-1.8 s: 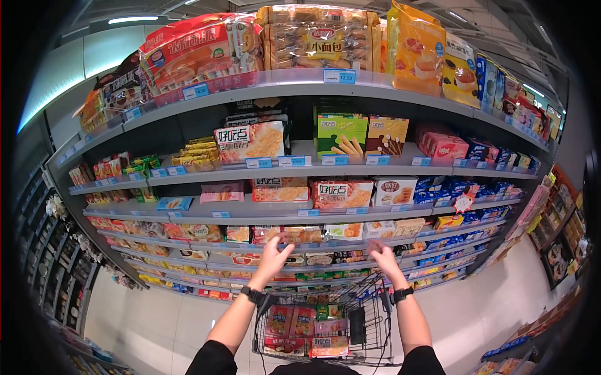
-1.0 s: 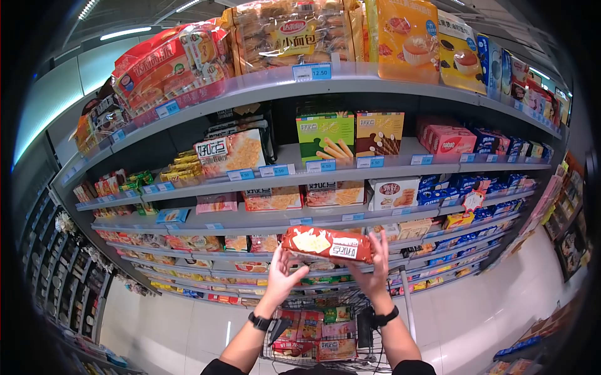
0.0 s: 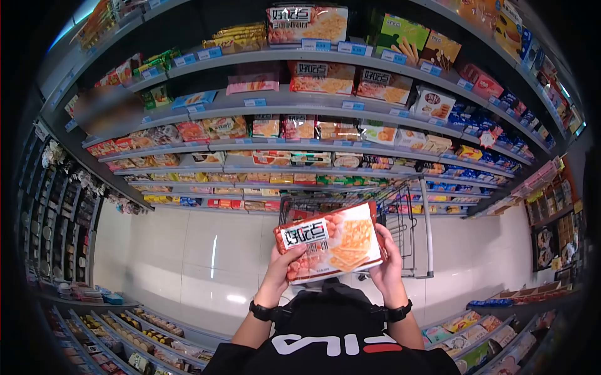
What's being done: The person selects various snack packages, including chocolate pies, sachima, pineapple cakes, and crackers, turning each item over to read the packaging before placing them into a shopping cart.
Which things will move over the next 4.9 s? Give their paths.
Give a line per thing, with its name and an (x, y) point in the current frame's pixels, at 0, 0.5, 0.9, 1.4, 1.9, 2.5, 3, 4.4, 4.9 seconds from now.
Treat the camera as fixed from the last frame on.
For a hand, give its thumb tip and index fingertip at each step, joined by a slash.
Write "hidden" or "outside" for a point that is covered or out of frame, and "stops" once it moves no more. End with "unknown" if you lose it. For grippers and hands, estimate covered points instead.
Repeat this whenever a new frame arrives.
red and white cracker package: (330, 243) (378, 264) (446, 282) (476, 296) (467, 309) (440, 323) (470, 310) (474, 317) (467, 318)
left hand: (304, 247)/(302, 234) (354, 271)/(339, 246) (424, 298)/(413, 275) (449, 309)/(438, 287) (438, 310)/(444, 293) (413, 316)/(430, 303) (423, 306)/(435, 297) (438, 325)/(428, 302) (429, 330)/(421, 303)
right hand: (388, 238)/(376, 225) (401, 274)/(403, 253) (455, 294)/(447, 277) (469, 307)/(471, 293) (445, 343)/(469, 329) (475, 320)/(478, 303) (471, 310)/(465, 293) (462, 319)/(461, 302) (442, 320)/(453, 317)

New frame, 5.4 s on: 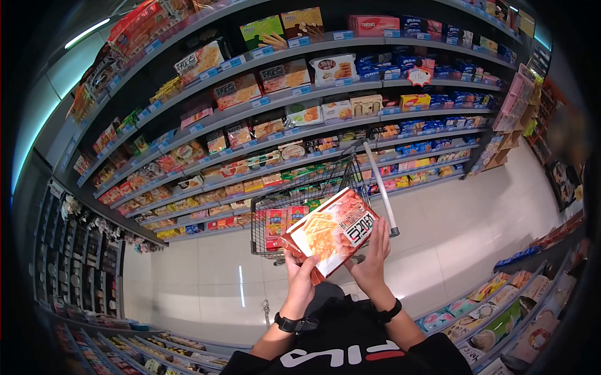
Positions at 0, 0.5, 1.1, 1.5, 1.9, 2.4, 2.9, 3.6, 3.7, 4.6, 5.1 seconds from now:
red and white cracker package: (332, 232) (344, 222) (328, 207) (316, 226) (320, 242) (325, 232) stops
white cookie bag: (334, 69) (334, 69) (334, 69) (334, 69) (334, 69) (334, 69) (334, 69) (334, 69) (336, 68) (322, 103) (270, 180)
wire shopping cart: (317, 208) (317, 208) (317, 208) (317, 208) (317, 208) (317, 208) (317, 208) (326, 200) (325, 197) stops
left hand: (317, 256)/(298, 238) (337, 255)/(317, 239) (295, 264)/(291, 250) (271, 242)/(269, 236) (253, 257)/(250, 256) (259, 259)/(257, 257) (279, 189)/(277, 184) (323, 72)/(318, 56) (322, 69)/(318, 55) (312, 90)/(299, 82) (262, 179)/(273, 174)
right hand: (349, 251)/(375, 222) (353, 229)/(366, 209) (336, 210)/(333, 191) (319, 219)/(314, 209) (322, 229)/(319, 226) (318, 234)/(321, 232) (356, 192)/(357, 188) (381, 208)/(391, 205) (381, 208)/(391, 204) (385, 205)/(394, 200) (392, 200)/(398, 200)

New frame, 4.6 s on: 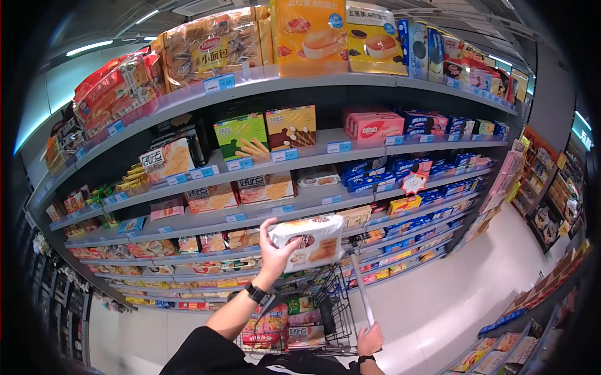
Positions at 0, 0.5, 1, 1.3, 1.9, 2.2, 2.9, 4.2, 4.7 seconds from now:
white cookie bag: (307, 243) (246, 310) (254, 333) (258, 345) outside outside outside outside outside
wire shopping cart: (302, 311) (302, 315) (316, 319) (325, 323) (386, 307) stops
left hand: (298, 239)/(282, 223) (238, 314)/(251, 311) (239, 340)/(249, 332) (240, 351)/(248, 345) outside outside outside outside outside
right hand: (367, 329)/(376, 324) (375, 324)/(381, 323) (394, 324)/(400, 323) (407, 324)/(411, 321) outside outside outside outside outside

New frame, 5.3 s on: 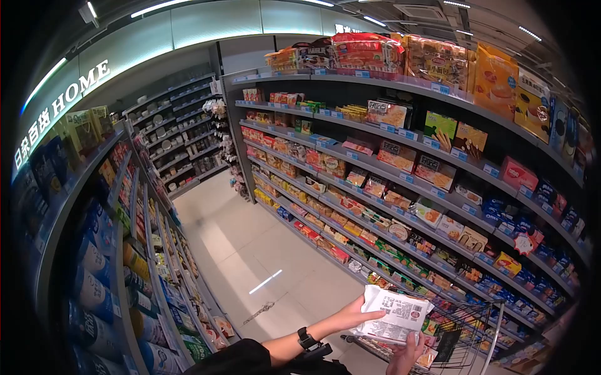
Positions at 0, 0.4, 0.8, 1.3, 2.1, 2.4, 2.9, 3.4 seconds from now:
white cookie bag: (393, 315) (376, 313) (384, 320) (400, 329) (403, 298) (397, 306) (400, 328) (388, 341)
left hand: (383, 311)/(381, 293) (364, 309)/(360, 298) (375, 327)/(372, 308) (381, 334)/(393, 335) (389, 311)/(402, 298) (387, 309)/(396, 301) (340, 332)/(335, 329) (342, 352)/(337, 351)
right hand: (403, 340)/(413, 329) (404, 331)/(402, 321) (407, 339)/(411, 326) (437, 337)/(420, 330) (403, 301)/(413, 286) (401, 316)/(409, 302) (403, 334)/(405, 325) (388, 345)/(389, 339)

